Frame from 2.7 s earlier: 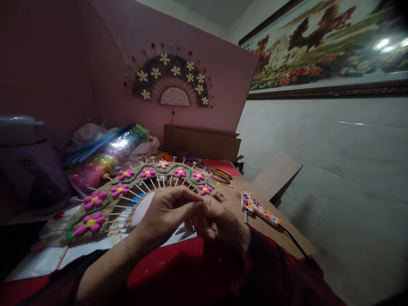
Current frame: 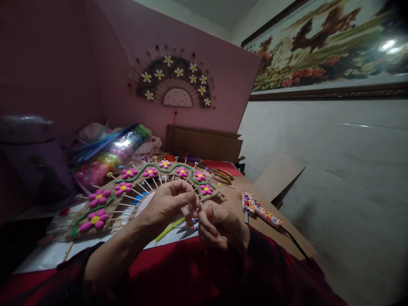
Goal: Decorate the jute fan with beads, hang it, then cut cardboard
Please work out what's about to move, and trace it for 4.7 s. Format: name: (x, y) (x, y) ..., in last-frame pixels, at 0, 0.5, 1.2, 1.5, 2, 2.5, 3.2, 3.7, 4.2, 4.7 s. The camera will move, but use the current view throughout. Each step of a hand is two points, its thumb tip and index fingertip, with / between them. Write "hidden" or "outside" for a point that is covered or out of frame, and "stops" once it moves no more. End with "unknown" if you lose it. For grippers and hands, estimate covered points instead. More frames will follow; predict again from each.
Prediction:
thin wire strand: (198, 207) (197, 203) (203, 200) (200, 198) (199, 199) stops
left hand: (201, 195)/(193, 199) (198, 192)/(193, 213) (208, 206)/(205, 205) (204, 202)/(202, 205) (201, 202)/(196, 205) (204, 204)/(195, 210) (202, 194)/(195, 207) (205, 201)/(195, 203) (204, 204)/(194, 208) (201, 193)/(195, 202)
right hand: (209, 209)/(213, 231) (211, 211)/(209, 226) (205, 201)/(204, 208) (201, 199)/(204, 207) (196, 199)/(201, 201) (193, 204)/(198, 206) (201, 195)/(201, 203) (197, 198)/(200, 200) (194, 202)/(200, 204) (202, 193)/(203, 198)

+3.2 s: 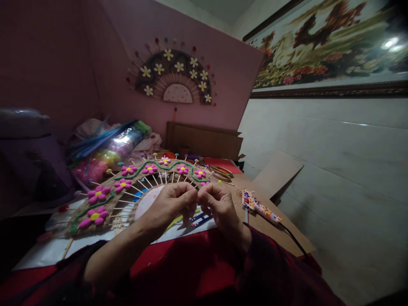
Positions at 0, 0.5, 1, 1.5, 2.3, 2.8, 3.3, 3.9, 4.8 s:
left hand: (203, 191)/(196, 204) (207, 198)/(196, 200) (206, 201)/(195, 205) (202, 190)/(196, 199) (206, 198)/(197, 202) (201, 193)/(195, 200) (206, 195)/(196, 201) stops
right hand: (202, 192)/(202, 200) (198, 195)/(201, 197) (195, 199)/(200, 201) (203, 190)/(203, 195) (197, 196)/(199, 200) (200, 193)/(203, 198) (195, 199)/(200, 198) stops

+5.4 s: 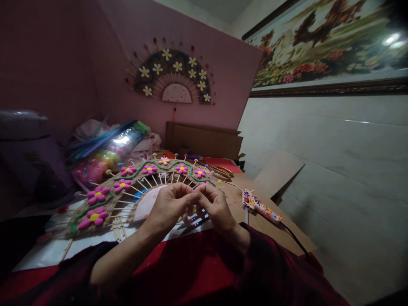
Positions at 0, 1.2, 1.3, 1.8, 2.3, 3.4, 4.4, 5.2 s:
thin wire strand: (198, 191) (194, 188) (198, 189) (215, 190) (205, 192) (214, 185) (215, 192) (202, 197)
left hand: (203, 192)/(194, 200) (195, 190)/(193, 190) (202, 203)/(201, 190) (201, 199)/(198, 208) (205, 198)/(205, 194) (197, 199)/(201, 198) (192, 205)/(191, 211) (207, 216)/(210, 199)
right hand: (194, 193)/(195, 197) (205, 184)/(202, 190) (208, 183)/(203, 190) (247, 172)/(236, 171) (224, 182)/(199, 188) (241, 172)/(230, 173) (240, 175)/(247, 166) (239, 198)/(211, 195)

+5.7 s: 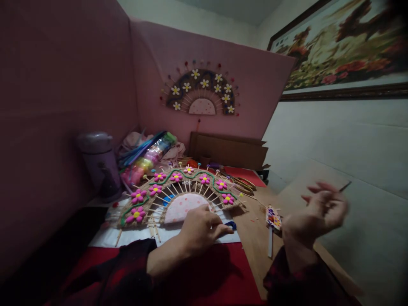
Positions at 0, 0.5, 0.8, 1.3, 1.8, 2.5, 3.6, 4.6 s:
thin wire strand: (343, 188) (259, 202) (221, 209) (220, 204) (216, 203) (181, 139) (147, 130) hidden
left hand: (225, 224)/(225, 227) (224, 216)/(232, 213) (221, 209)/(216, 217) (212, 206)/(217, 210) (209, 204)/(213, 202) (181, 139)/(179, 137) (147, 130)/(143, 131) (137, 153)/(133, 151)
right hand: (320, 191)/(311, 186) (223, 194)/(209, 193) (224, 198)/(219, 195) (231, 203)/(224, 209) (220, 209)/(219, 214) (212, 230)/(207, 233) (218, 215)/(211, 206) (218, 222)/(208, 211)

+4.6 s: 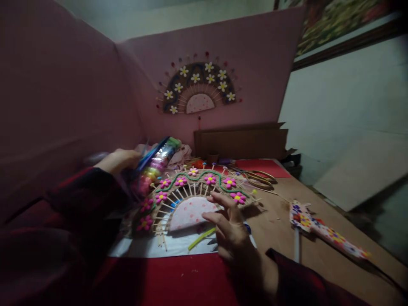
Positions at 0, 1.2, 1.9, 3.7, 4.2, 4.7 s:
red pipe cleaner: hidden hidden (166, 143) (173, 219) (184, 217) (186, 217)
left hand: (142, 164)/(138, 163) (131, 128)/(125, 127) (168, 132)/(169, 131) (164, 183)/(158, 190) (171, 184)/(166, 192) (167, 182)/(164, 189)
right hand: (220, 229)/(202, 220) (219, 231)/(203, 225) (225, 216)/(218, 199) unknown

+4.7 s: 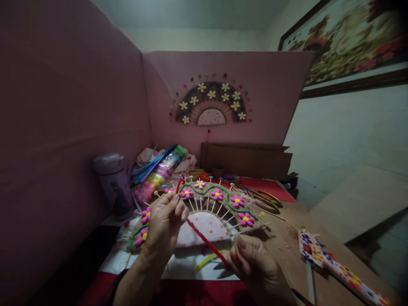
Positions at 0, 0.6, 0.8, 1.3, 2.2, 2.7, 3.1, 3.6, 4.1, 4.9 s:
red pipe cleaner: (201, 235) (198, 238) (198, 238) (204, 226) (202, 208) (210, 203) (215, 211) (222, 230) (246, 270) (242, 280)
left hand: (182, 194)/(177, 200) (168, 188)/(161, 197) (167, 189)/(161, 197) (170, 190)/(163, 188) (160, 187)/(161, 181) (169, 192)/(166, 184) (186, 201)/(180, 193) (200, 217)/(198, 209) (202, 221)/(207, 219) (218, 231)/(218, 228)
right hand: (237, 237)/(250, 270) (238, 235)/(250, 266) (237, 232)/(250, 262) (248, 221)/(255, 243) (256, 219)/(262, 245) (268, 216)/(264, 235) (253, 220)/(255, 210) (253, 225)/(252, 224) (254, 219)/(252, 220) (232, 236)/(232, 237)

